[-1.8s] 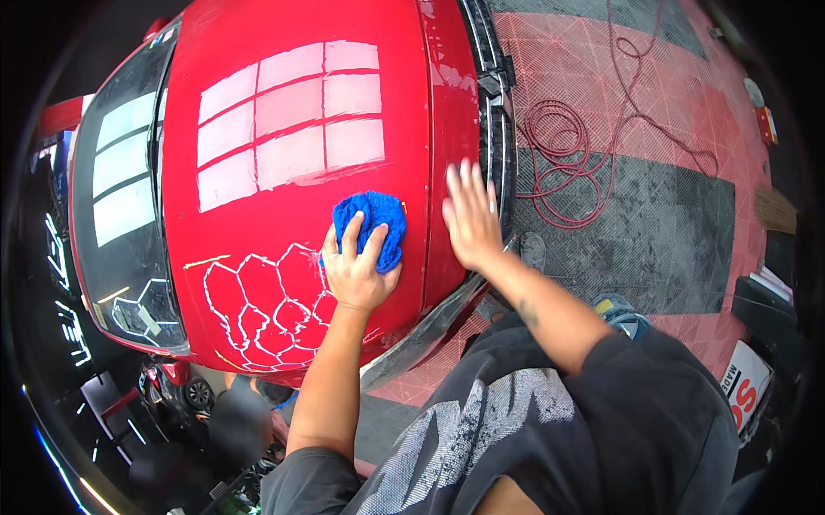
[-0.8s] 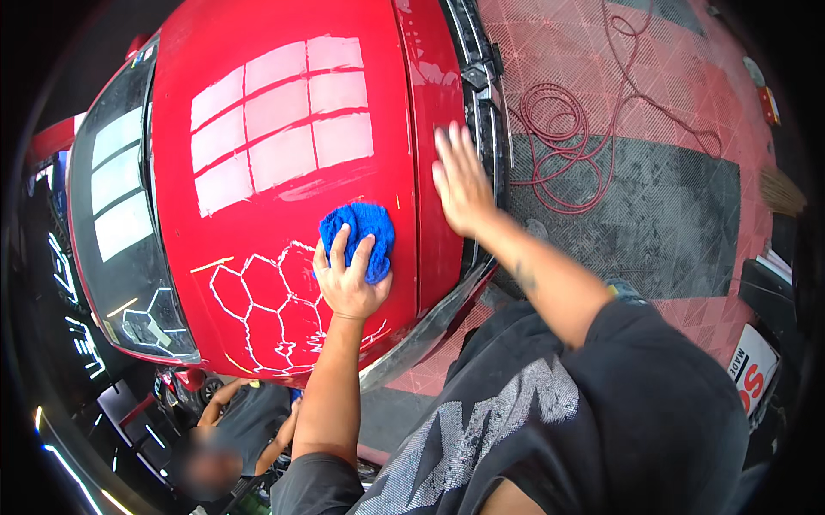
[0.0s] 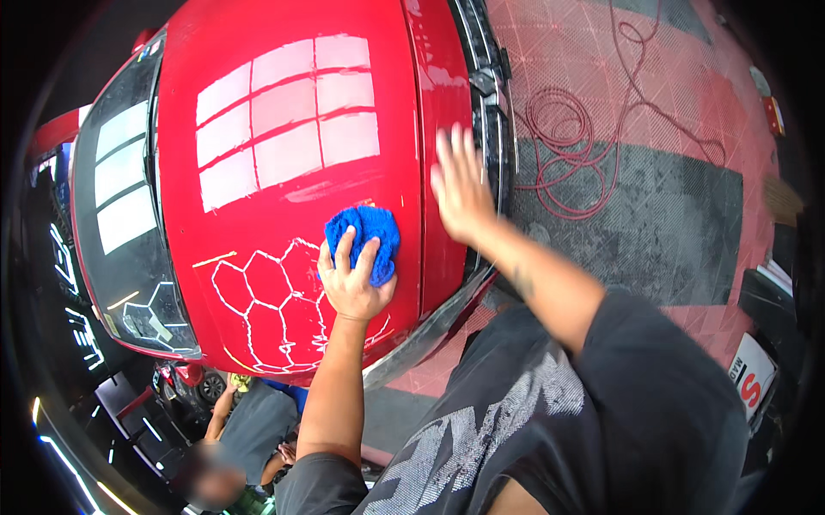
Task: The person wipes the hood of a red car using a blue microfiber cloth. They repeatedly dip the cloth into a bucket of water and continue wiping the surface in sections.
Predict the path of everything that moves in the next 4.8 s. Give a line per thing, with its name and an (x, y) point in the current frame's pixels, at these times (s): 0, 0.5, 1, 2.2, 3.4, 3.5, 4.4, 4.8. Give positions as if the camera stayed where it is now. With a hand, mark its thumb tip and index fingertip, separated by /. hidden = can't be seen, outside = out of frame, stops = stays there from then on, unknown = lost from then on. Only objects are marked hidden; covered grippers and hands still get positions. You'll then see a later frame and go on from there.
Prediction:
blue microfiber cloth: (362, 241) (362, 242) (364, 238) (363, 239) (362, 282) stops
dark sanding pad: (449, 196) (440, 193) hidden hidden (441, 282) (441, 283) (440, 288) (440, 290)
left hand: (386, 270)/(376, 241) (387, 271)/(377, 243) (386, 267)/(376, 238) (385, 269)/(375, 240) (374, 300)/(364, 280) stops
right hand: (433, 173)/(443, 135) (428, 229)/(434, 188) (418, 137)/(429, 102) (440, 200)/(445, 161) (419, 302)/(443, 274) (440, 277)/(461, 248) (417, 318)/(433, 293) (423, 311)/(440, 284)

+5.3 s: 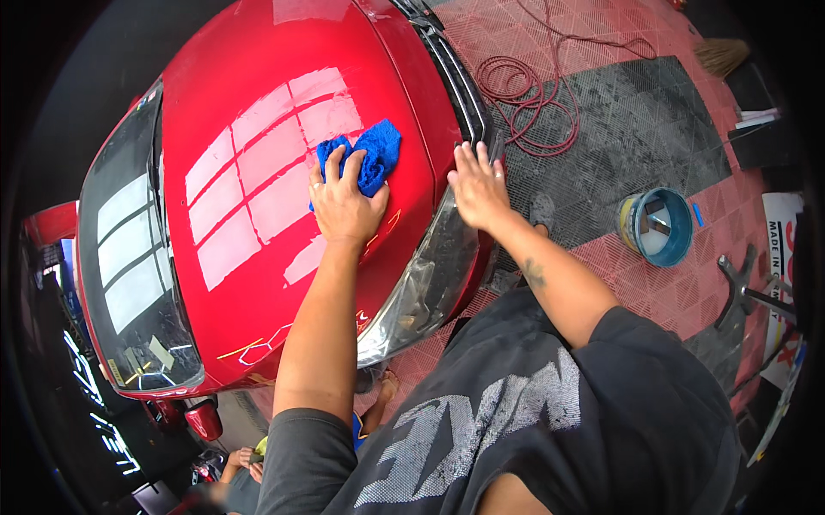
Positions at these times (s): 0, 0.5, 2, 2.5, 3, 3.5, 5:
blue microfiber cloth: (360, 157) hidden (362, 143) (340, 68) (341, 54) stops
right hand: (451, 174)/(462, 147) (441, 236)/(438, 201) (425, 118)/(426, 97) (396, 54)/(398, 42) (392, 45)/(393, 31) (394, 44)/(397, 32) (389, 77)/(390, 56)

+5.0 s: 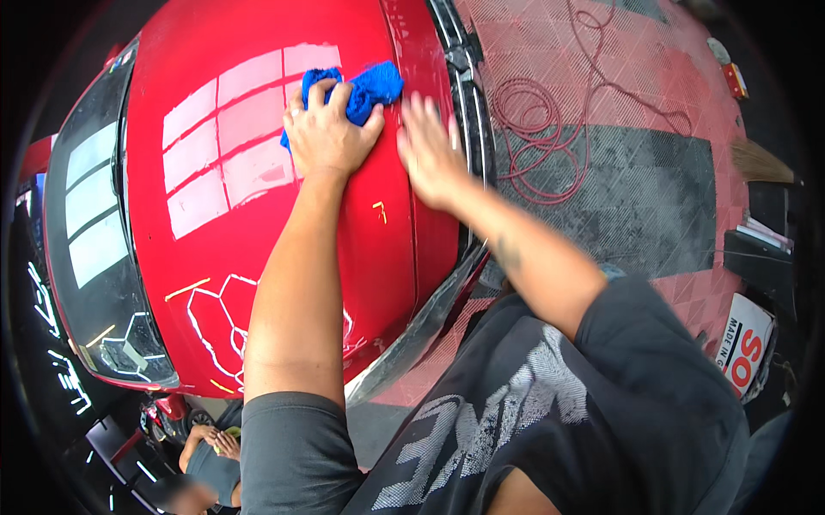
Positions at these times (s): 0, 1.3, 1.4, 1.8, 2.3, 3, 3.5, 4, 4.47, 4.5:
blue microfiber cloth: (348, 95) (343, 32) (347, 26) (405, 51) (377, 62) (321, 52) stops
dark sanding pad: hidden hidden hidden (547, 74) (423, 48) (431, 123) outside (437, 121) (437, 115) (437, 114)
left hand: (374, 107)/(350, 89) (364, 49)/(366, 23) (371, 42)/(366, 20) (436, 63)/(431, 45) (388, 57)/(372, 45) (345, 63)/(328, 46) stops
right hand: (399, 145)/(408, 107) (389, 46)/(389, 26) (398, 13)/(393, 11) (542, 73)/(542, 66) (428, 70)/(432, 47) (430, 144)/(439, 109) outside (424, 161)/(428, 123) (424, 141)/(426, 106) (426, 149)/(427, 113)

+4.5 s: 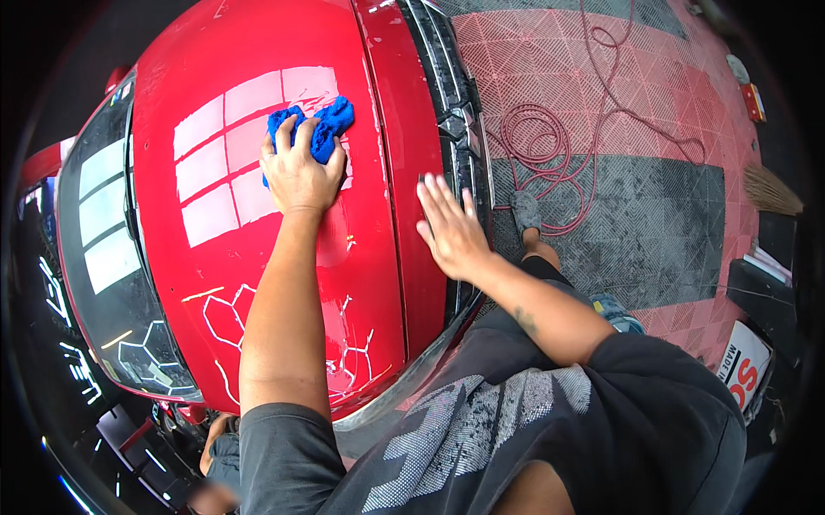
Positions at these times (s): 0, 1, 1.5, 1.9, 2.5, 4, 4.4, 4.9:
blue microfiber cloth: (312, 127) (310, 127) (326, 72) (322, 46) (319, 45) (325, 44) (326, 44) (325, 54)
dark sanding pad: (433, 186) hidden hidden (407, 108) hidden hidden hidden hidden
left hand: (333, 141)/(315, 119) (337, 137)/(316, 119) (354, 78)/(342, 67) (344, 52)/(329, 43) (346, 50)/(330, 40) (345, 47)/(326, 36) (348, 53)/(333, 42) (348, 60)/(336, 52)
right hand: (420, 223)/(423, 184) (396, 206)/(399, 163) (380, 129)/(385, 93) (391, 153)/(389, 114) (364, 45)/(368, 21) (406, 121)/(411, 86) (370, 9)/outside (366, 27)/(372, 5)

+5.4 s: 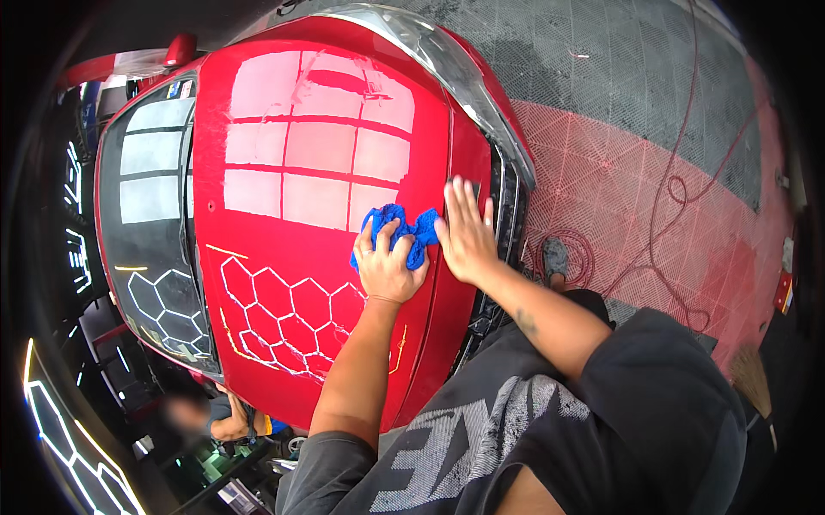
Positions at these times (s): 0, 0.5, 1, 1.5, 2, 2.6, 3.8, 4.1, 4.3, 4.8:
dark sanding pad: (469, 192) hidden hidden hidden hidden hidden hidden hidden hidden (546, 136)
right hand: (439, 206)/(453, 171) (452, 204)/(463, 167) (466, 186)/(473, 153) (451, 146)/(461, 118) (447, 132)/(463, 115) (429, 108)/(449, 93) (454, 180)/(466, 149) (446, 141)/(464, 113) (441, 186)/(454, 151) (552, 131)/(544, 113)

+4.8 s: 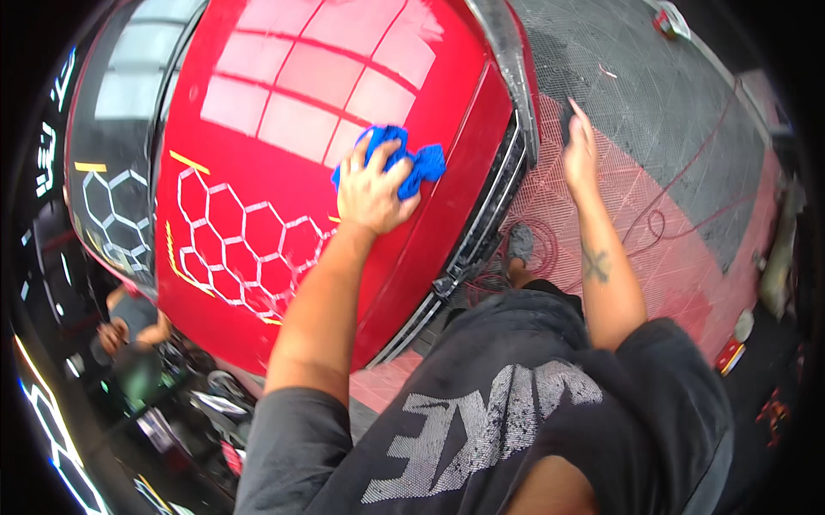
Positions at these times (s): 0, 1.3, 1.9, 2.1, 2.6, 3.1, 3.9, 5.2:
blue microfiber cloth: (393, 161) (429, 433) (492, 473) (482, 466) (469, 406) (476, 395) (360, 434) (196, 312)
dark sanding pad: (567, 121) hidden (535, 224) hidden hidden hidden hidden (275, 356)
left hand: (410, 189)/(410, 167) (425, 430)/(414, 433) (478, 477)/(487, 479) (472, 471)/(480, 474) (464, 405)/(461, 413) (474, 391)/(475, 395) (357, 433)/(353, 429) (215, 315)/(198, 311)
right hand: (576, 118)/(571, 101) (622, 269)/(630, 252) (537, 229)/(541, 215) (567, 264)/(573, 250) (615, 363)/(620, 355) (605, 391)/(609, 381) (599, 355)/(599, 342) (289, 371)/(277, 356)

